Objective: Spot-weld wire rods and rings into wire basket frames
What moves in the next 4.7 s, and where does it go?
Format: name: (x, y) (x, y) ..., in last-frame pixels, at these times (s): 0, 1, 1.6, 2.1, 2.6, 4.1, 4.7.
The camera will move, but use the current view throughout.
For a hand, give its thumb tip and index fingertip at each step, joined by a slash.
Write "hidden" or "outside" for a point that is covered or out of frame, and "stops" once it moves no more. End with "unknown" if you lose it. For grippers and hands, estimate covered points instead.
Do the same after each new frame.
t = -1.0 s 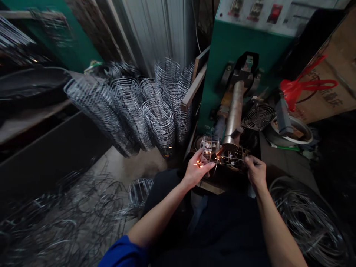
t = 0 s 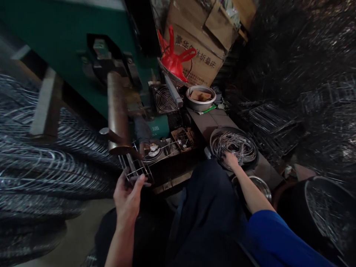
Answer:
wire basket frame: (145, 160) (144, 160) (146, 179) (146, 177) (146, 173) (146, 164) (159, 194)
curved wire piece: hidden hidden hidden (169, 166) (165, 164) (166, 157) hidden
left hand: (146, 174)/(133, 166) (146, 173)/(133, 164) (146, 197)/(133, 183) (144, 198)/(132, 186) (143, 193)/(132, 183) (142, 184)/(131, 175) (125, 230)/(115, 198)
right hand: (223, 157)/(223, 153) (229, 147)/(229, 145) unknown

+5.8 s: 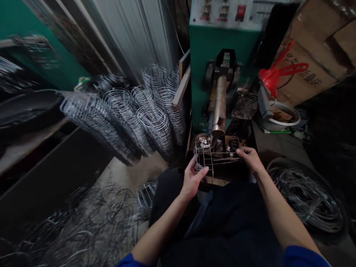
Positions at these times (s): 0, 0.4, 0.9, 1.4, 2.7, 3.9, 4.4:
wire basket frame: (212, 156) (211, 153) (212, 153) (214, 152) (212, 148) (216, 188) (220, 233)
left hand: (207, 168)/(197, 153) (208, 162)/(198, 149) (209, 159)/(198, 147) (209, 162)/(199, 149) (207, 156)/(199, 145) (202, 204)/(203, 194) (205, 190)/(208, 184)
right hand: (236, 150)/(244, 157) (233, 145)/(242, 152) (232, 144)/(241, 151) (239, 146)/(242, 147) (229, 145)/(234, 151) (252, 174)/(247, 169) (226, 185)/(222, 184)

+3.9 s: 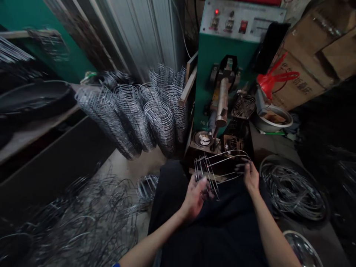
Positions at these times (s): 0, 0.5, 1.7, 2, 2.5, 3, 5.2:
wire basket frame: (215, 173) (218, 212) (213, 185) (214, 185) (214, 183) (215, 183) (203, 158)
left hand: (204, 182)/(205, 177) (206, 176)/(208, 171) (203, 143)/(206, 144) (202, 142)/(206, 143) (203, 141)/(206, 142) (202, 141)/(206, 142) (202, 175)/(191, 159)
right hand: (247, 163)/(243, 159) (224, 172)/(221, 173) (222, 146)/(221, 144) (222, 145)/(220, 142) stops

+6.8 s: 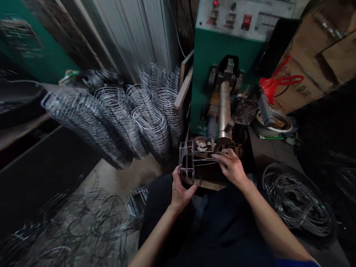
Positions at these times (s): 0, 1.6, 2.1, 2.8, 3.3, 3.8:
wire basket frame: (195, 159) (208, 223) (205, 218) (202, 200) (201, 188) (202, 167)
short wire rod: hidden hidden hidden (216, 193) (214, 184) (215, 162)
left hand: (197, 181)/(181, 166) outside/(207, 248) (208, 240)/(189, 200) (206, 217)/(185, 189) (203, 206)/(186, 181) (202, 181)/(186, 159)

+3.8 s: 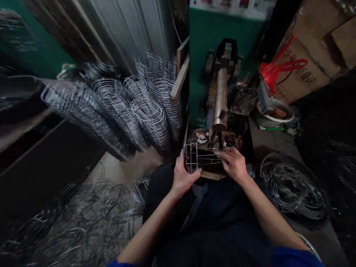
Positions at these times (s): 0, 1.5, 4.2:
wire basket frame: (199, 156) (194, 141) hidden
short wire rod: (211, 151) (212, 142) hidden
left hand: (199, 168)/(184, 148) (192, 152)/(177, 133) unknown
right hand: (220, 156)/(214, 153) (218, 142)/(214, 142) (290, 182)/(290, 179)

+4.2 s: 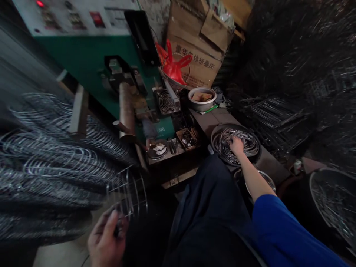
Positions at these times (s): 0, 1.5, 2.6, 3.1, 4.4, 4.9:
wire basket frame: hidden (143, 171) (145, 153) stops
curved wire piece: hidden (160, 163) (160, 150) (159, 147) hidden hidden
right hand: (230, 142)/(230, 139) (165, 155)/(179, 156) (163, 143)/(174, 144) (162, 140)/(174, 141) (218, 141)/(219, 139) (225, 142)/(227, 139)

